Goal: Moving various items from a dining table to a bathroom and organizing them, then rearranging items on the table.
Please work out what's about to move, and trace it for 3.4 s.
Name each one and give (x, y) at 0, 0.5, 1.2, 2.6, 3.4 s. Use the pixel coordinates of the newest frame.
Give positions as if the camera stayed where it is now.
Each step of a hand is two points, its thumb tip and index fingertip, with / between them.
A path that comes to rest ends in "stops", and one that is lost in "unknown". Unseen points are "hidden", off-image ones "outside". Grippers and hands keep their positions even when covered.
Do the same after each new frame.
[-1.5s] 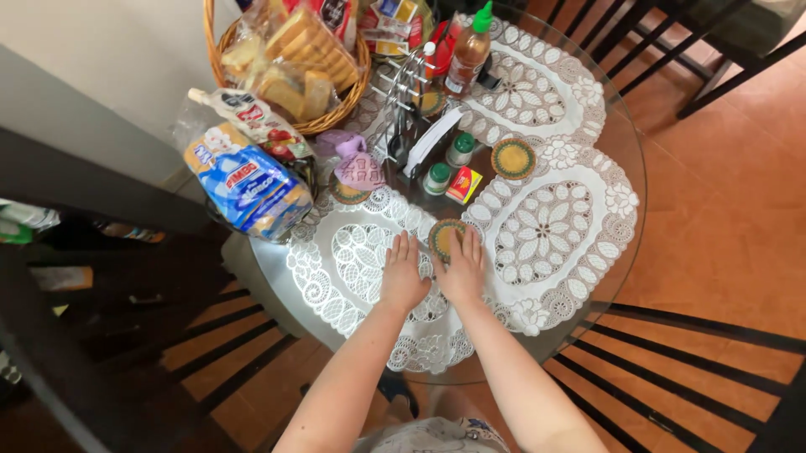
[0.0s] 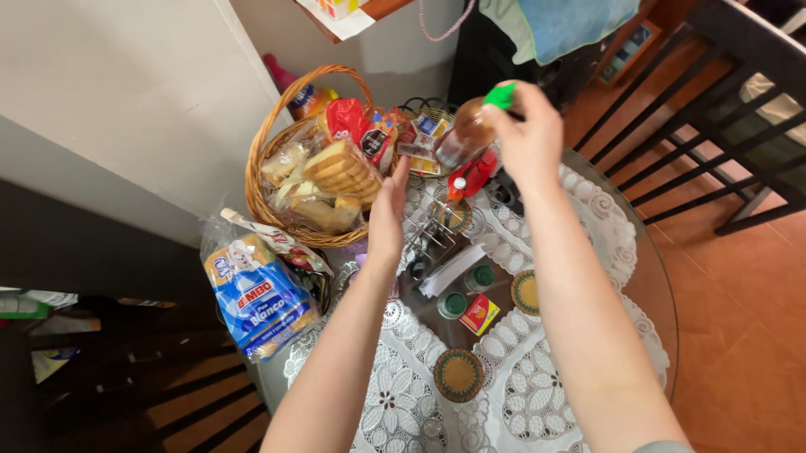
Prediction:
hot sauce bottle with green cap: (471, 128) (427, 166) (411, 144) stops
black plastic clamp mount: (506, 191) (506, 191) (506, 191) (489, 143) (484, 176)
left hand: (392, 181)/(400, 156) (391, 170)/(415, 163) (388, 193)/(396, 174) (455, 251)/(463, 214) (450, 256)/(459, 215)
right hand: (487, 108)/(501, 86) (427, 162)/(433, 142) (526, 186)/(519, 183) (482, 177)/(493, 158) (480, 219)/(505, 191)

